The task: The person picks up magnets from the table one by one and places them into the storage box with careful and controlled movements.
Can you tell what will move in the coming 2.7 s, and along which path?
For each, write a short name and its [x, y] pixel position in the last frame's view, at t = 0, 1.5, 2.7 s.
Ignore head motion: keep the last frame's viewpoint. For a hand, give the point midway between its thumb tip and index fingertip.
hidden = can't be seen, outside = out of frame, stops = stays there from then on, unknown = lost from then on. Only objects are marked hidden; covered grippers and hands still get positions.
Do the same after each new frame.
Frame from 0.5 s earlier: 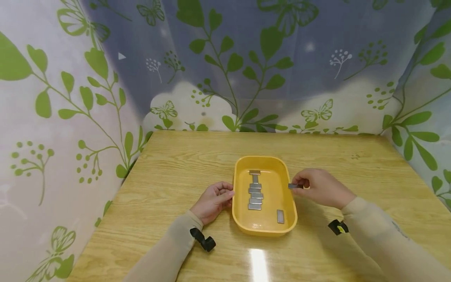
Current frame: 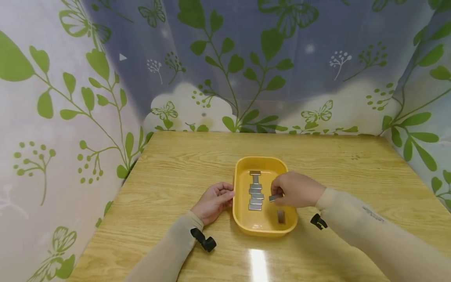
chain of joined silver magnets: [256, 191] [256, 191] [256, 203]
right hand: [273, 198] [260, 210] [265, 210]

